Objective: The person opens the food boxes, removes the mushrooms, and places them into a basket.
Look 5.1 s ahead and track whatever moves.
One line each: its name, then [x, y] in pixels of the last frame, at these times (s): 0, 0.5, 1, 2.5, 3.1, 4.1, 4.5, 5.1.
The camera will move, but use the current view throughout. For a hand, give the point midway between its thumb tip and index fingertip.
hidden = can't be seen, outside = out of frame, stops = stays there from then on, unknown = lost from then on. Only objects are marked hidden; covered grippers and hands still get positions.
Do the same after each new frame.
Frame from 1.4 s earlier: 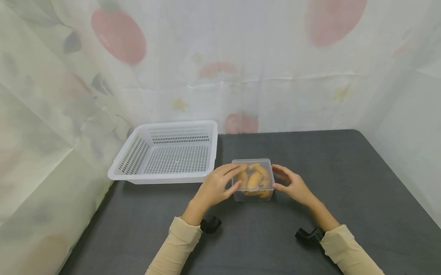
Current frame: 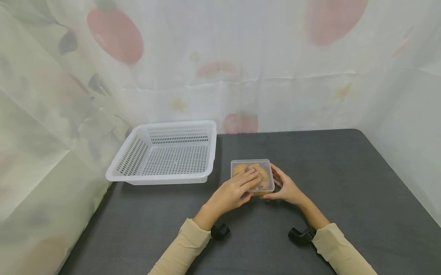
left hand: [252, 188] [252, 188] [251, 189] [253, 190] [253, 189] [253, 178] [252, 178] [240, 182]

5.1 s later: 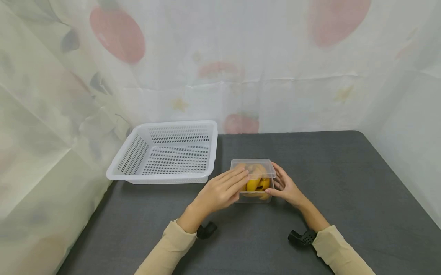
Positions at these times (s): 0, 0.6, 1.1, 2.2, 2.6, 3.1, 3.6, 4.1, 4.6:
clear hinged food box lid: [253, 169] [253, 168] [252, 163] [252, 152] [252, 148] [250, 146] stops
left hand: [240, 183] [231, 191] [231, 184] [232, 159] [233, 151] [234, 145] stops

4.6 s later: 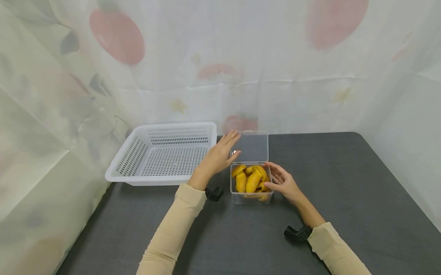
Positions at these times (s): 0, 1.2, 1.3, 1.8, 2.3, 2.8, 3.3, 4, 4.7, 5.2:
yellow mushroom: [254, 179] [254, 179] [254, 179] [254, 179] [255, 178] [254, 177] [252, 174] [234, 165] [209, 155] [195, 154]
left hand: [236, 144] [251, 167] [252, 168] [254, 169] [256, 169] [254, 168] [245, 164] [220, 155] [194, 147] [180, 147]

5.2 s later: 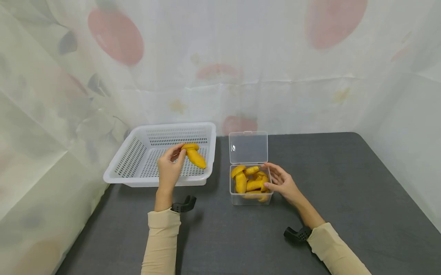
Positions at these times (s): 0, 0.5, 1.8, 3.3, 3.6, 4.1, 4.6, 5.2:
yellow mushroom: [194, 155] [204, 143] stops
left hand: [180, 148] [185, 149] [216, 157] [236, 171] [236, 171] [237, 171] [237, 170] [235, 167]

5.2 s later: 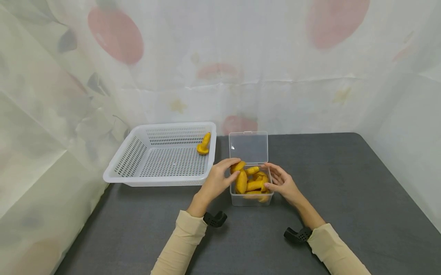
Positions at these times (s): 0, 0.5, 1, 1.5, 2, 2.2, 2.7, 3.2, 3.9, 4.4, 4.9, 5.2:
yellow mushroom: [240, 176] [237, 171] [227, 164] [212, 158] [198, 155] [195, 155] [192, 161] stops
left hand: [236, 167] [230, 162] [219, 156] [203, 151] [187, 148] [184, 148] [184, 150] [187, 150] [196, 153] [206, 156] [216, 159] [224, 164]

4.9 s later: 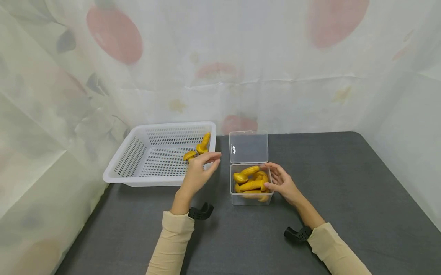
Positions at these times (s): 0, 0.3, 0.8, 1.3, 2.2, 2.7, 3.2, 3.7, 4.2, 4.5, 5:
yellow mushroom: [254, 185] [254, 185] [254, 185] [254, 185] [256, 184] [256, 183] [252, 178] [240, 168] [224, 159] [217, 157] [207, 154]
left hand: [216, 159] [224, 164] [238, 172] [246, 183] [251, 186] [250, 185] [244, 178] [233, 171] [217, 163] [210, 161] [200, 158]

